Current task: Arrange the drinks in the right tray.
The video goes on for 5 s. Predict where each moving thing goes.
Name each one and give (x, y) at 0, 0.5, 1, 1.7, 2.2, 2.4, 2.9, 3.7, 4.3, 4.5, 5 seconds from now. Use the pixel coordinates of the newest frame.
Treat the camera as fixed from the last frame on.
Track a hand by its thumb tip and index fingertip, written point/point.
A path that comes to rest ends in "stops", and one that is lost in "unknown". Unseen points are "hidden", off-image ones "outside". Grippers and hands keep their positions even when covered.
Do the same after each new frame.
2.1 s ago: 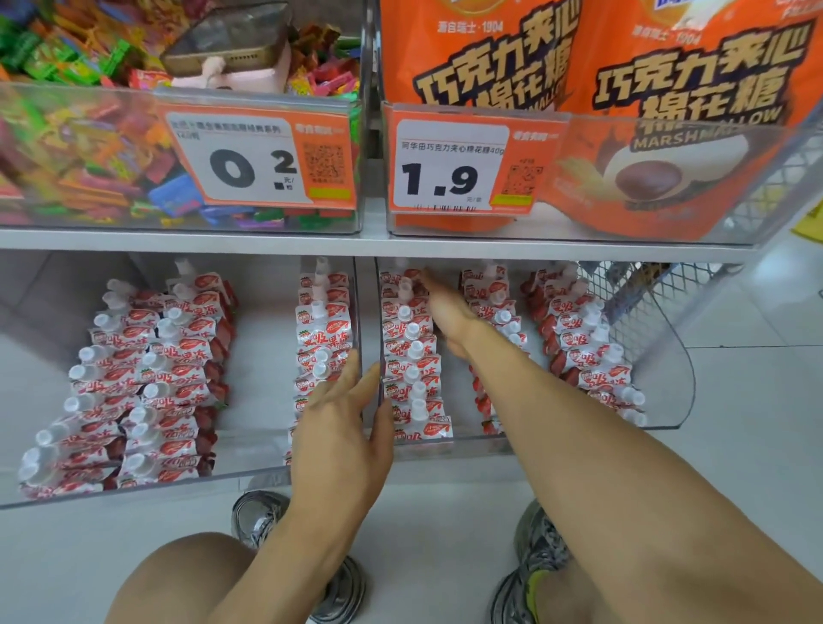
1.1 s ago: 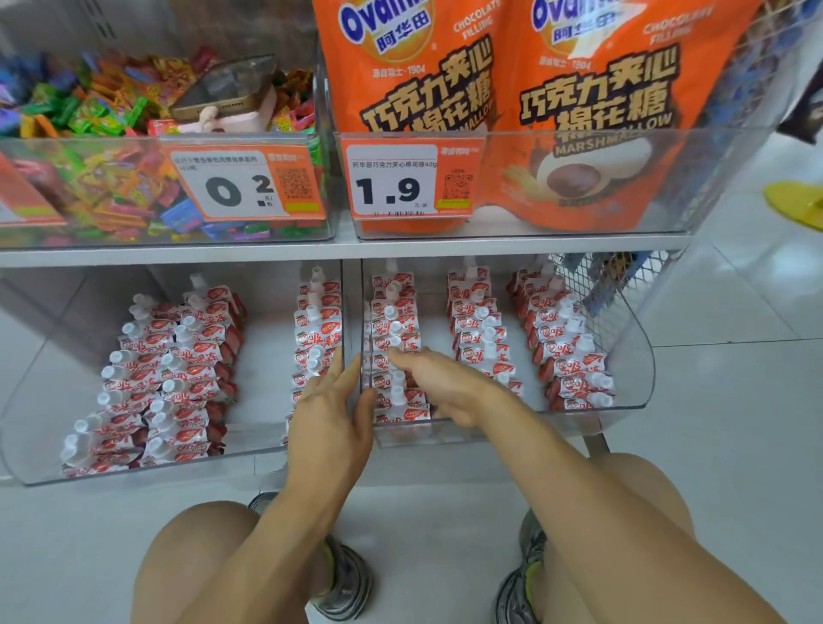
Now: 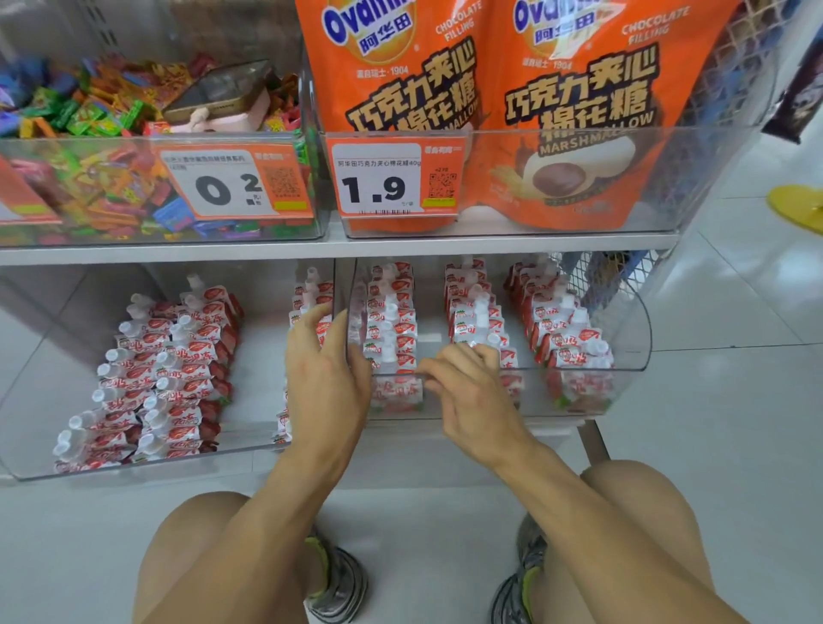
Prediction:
left hand: (348, 348)/(340, 318) (358, 364)/(342, 307) (262, 476)/(252, 437) (302, 381)/(287, 334) (309, 284)/(292, 288) (309, 289)/(295, 290) (318, 284)/(296, 282) (317, 361)/(327, 368) (213, 354)/(216, 342) (167, 389)/(144, 378) (168, 433)/(182, 414)
right hand: (434, 381)/(419, 371) (419, 390)/(409, 378) (262, 463)/(272, 420) (317, 381)/(332, 310) (322, 384)/(334, 314) (322, 385)/(329, 310) (321, 385)/(331, 311) (319, 387)/(335, 315) (306, 357)/(324, 299) (163, 394)/(182, 330) (163, 460)/(177, 389)

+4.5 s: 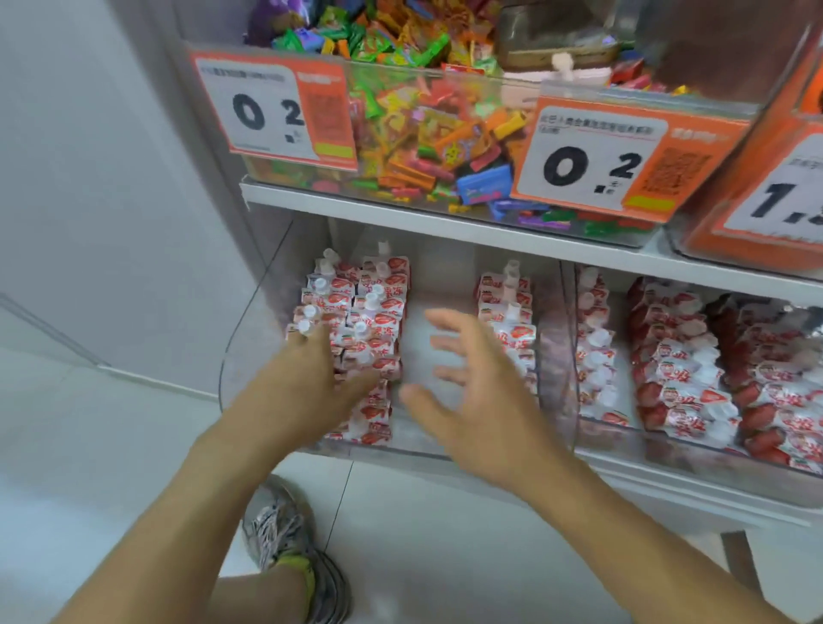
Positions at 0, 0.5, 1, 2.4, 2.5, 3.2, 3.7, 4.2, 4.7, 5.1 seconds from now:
row of red and white drink pouches: (370, 347) (367, 344) (382, 348) (389, 345) (393, 345) (402, 356) (405, 357) stops
left hand: (379, 372)/(343, 347) (371, 419)/(380, 399) (413, 429)/(388, 355) (428, 359)/(369, 297) (432, 365)/(375, 298) (419, 295)/(364, 285) (402, 273)/(369, 266) (414, 280)/(392, 267) (421, 284)/(405, 273) (424, 283)/(404, 274)
right hand: (401, 387)/(421, 315) (364, 448)/(371, 367) (405, 453)/(406, 376) (420, 372)/(431, 312) (430, 376)/(431, 314) (415, 325)/(437, 284) (418, 272)/(436, 266) (423, 275)/(430, 266) (424, 284)/(436, 274) (419, 288)/(412, 284)

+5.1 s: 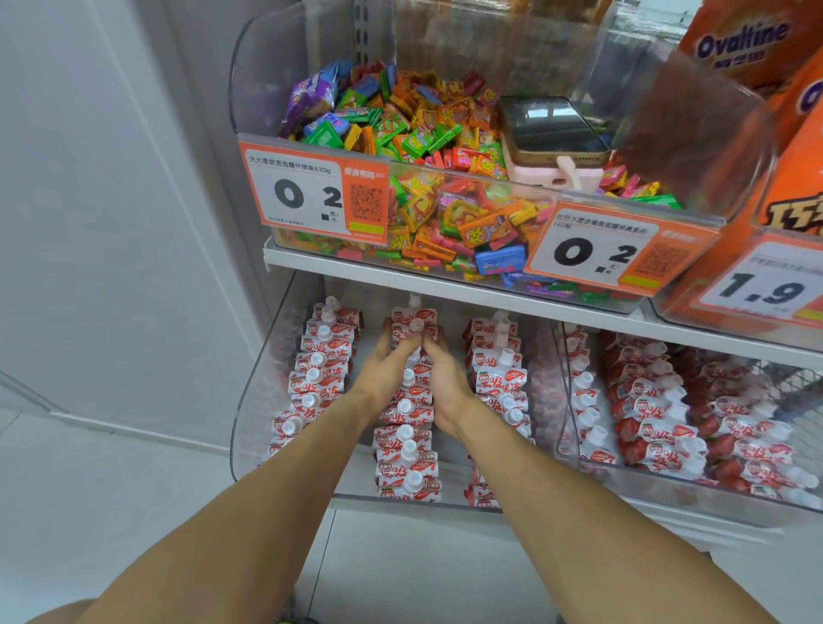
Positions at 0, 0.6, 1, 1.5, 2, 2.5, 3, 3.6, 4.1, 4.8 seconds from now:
left hand: (426, 331)/(400, 318) (421, 351)/(394, 340) (415, 378)/(386, 360) (414, 460)/(397, 396) (415, 472)/(402, 405) (411, 469)/(392, 399) (423, 420)/(410, 373) (409, 332)/(386, 330) (415, 319)/(426, 328) (409, 358)/(399, 352)
right hand: (419, 335)/(410, 329) (413, 367)/(437, 363) (411, 387)/(432, 374) (413, 485)/(404, 407) (402, 499)/(396, 406) (393, 496)/(406, 393) (395, 486)/(413, 381) (385, 396)/(431, 342) (389, 386)/(404, 324) (401, 394)/(414, 352)

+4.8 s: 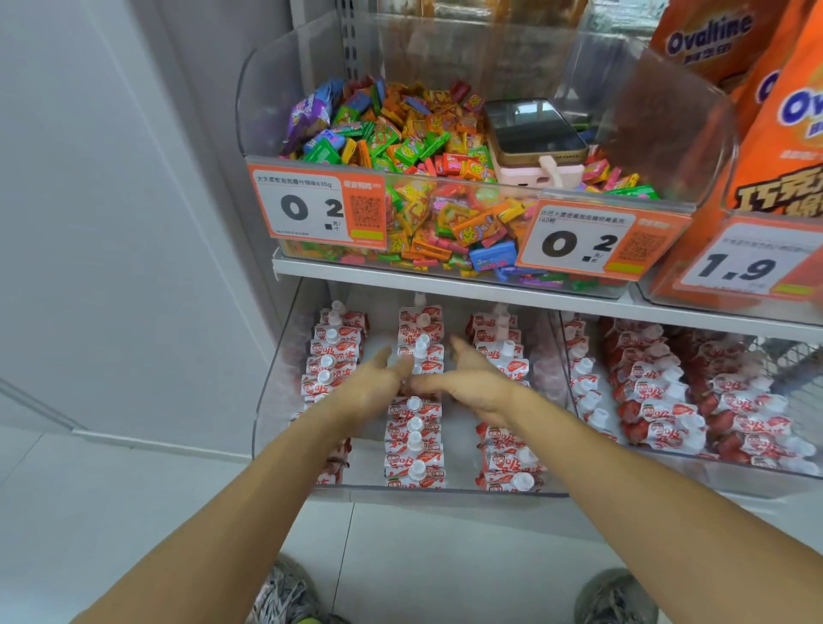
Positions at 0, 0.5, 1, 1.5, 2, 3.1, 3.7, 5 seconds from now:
left hand: (414, 355)/(404, 350) (276, 394)/(280, 357) (278, 390)/(283, 347) (280, 405)/(282, 349) (272, 407)/(286, 351) (275, 414)/(284, 352) (403, 445)/(383, 417) (415, 457)/(427, 402)
right hand: (409, 390)/(419, 349) (326, 318)/(363, 320) (342, 353)/(321, 374) (288, 398)/(313, 391) (284, 468)/(297, 413) (309, 315)/(346, 314) (402, 448)/(433, 406) (400, 454)/(423, 384)

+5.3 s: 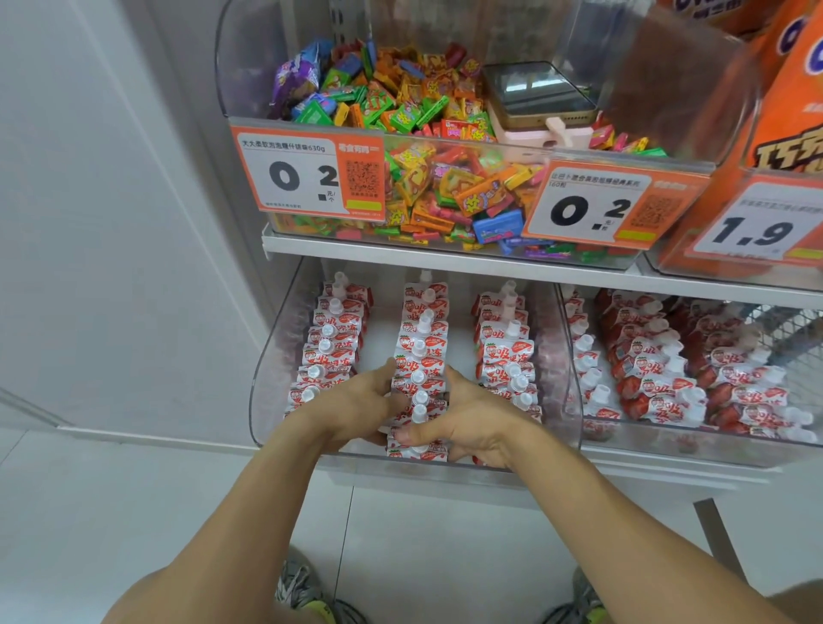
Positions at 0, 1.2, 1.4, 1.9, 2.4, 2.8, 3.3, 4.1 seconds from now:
clear plastic drink tray: (420, 368) (420, 368) (420, 368) (420, 368) (422, 374) (425, 366) (431, 357) (430, 347)
row of red and white drink pouches: (420, 368) (418, 370) (419, 370) (423, 370) (440, 375) stops
left hand: (405, 396)/(408, 365) (416, 299)/(408, 283) (421, 304)/(401, 294) (415, 369)/(398, 346) (378, 480)/(378, 439) (360, 444)/(379, 437) (367, 421)/(389, 413) (373, 408)/(389, 405)
right hand: (396, 439)/(419, 370) (430, 301)/(427, 309) (431, 298)/(441, 299) (409, 380)/(426, 361) (447, 502)/(438, 454) (467, 457)/(441, 431) (463, 438)/(446, 418) (460, 418)/(436, 389)

